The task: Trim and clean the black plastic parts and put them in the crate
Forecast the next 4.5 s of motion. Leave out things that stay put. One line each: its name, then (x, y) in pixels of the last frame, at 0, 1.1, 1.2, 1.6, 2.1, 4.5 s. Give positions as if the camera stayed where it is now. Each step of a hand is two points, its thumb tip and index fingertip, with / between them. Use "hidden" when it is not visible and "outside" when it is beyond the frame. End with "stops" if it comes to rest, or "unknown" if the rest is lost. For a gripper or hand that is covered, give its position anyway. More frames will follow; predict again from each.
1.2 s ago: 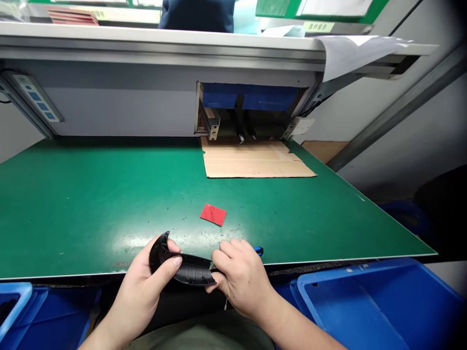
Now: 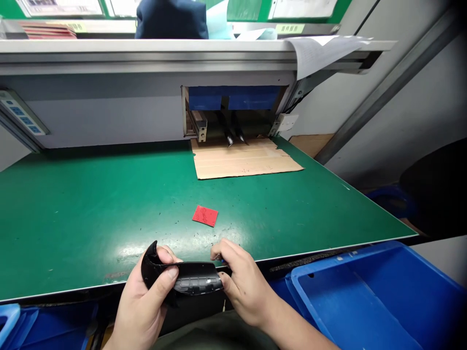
pair of curved black plastic parts: (184, 276) (173, 257) (174, 256) (178, 265) (178, 270) outside
blue utility knife: (229, 266) (212, 269) (220, 264) (234, 261) hidden hidden
left hand: (173, 263)/(169, 262) (165, 244)/(167, 240) (166, 246)/(167, 242) (166, 253)/(163, 253) (166, 257)/(160, 256) outside
right hand: (220, 279)/(216, 267) (189, 306)/(195, 276) (190, 303)/(196, 273) (197, 296)/(198, 275) (221, 308)/(219, 313) unknown

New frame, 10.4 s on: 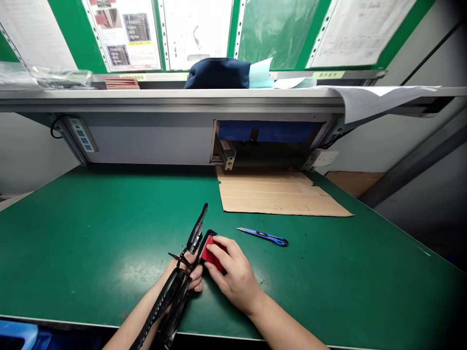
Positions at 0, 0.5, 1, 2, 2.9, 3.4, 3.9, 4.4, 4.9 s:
black plastic parts on a sprue: (184, 265) (186, 265) (187, 266) (190, 269) (176, 267) (192, 274) (101, 295) (61, 321) (71, 323)
red abrasive pad: (212, 254) (216, 250) (216, 252) (230, 253) (233, 245) (246, 247) stops
left hand: (197, 248)/(200, 265) (198, 248)/(201, 267) (201, 249)/(201, 267) (202, 259)/(208, 264) (196, 248)/(206, 248) (213, 249)/(224, 235) (136, 272)/(139, 244) (98, 288)/(108, 257) (92, 301)/(110, 280)
right hand: (213, 267)/(206, 252) (215, 262)/(209, 250) (216, 264)/(210, 256) (241, 255)/(230, 250) (237, 249)/(231, 241) (255, 260)/(219, 254) (225, 315)/(234, 274) (159, 270)/(174, 235) outside

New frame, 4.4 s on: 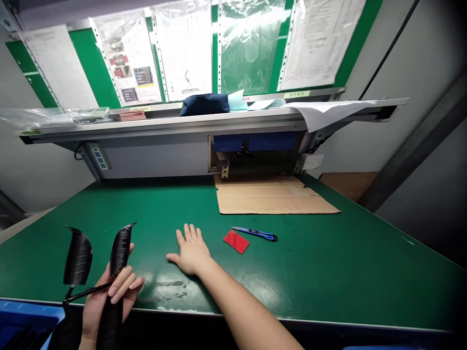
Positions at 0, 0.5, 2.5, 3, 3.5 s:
black plastic parts on a sprue: (93, 289) (101, 289) (184, 271) (176, 272) (168, 268)
left hand: (119, 265)/(125, 245) (116, 271)/(127, 261) (179, 276)/(176, 285) (164, 264)/(161, 273) (166, 256)/(166, 260)
right hand: (164, 261)/(176, 234) (148, 346)/(148, 344) (197, 277)/(202, 261) (201, 271)/(200, 254) (210, 257)/(211, 256)

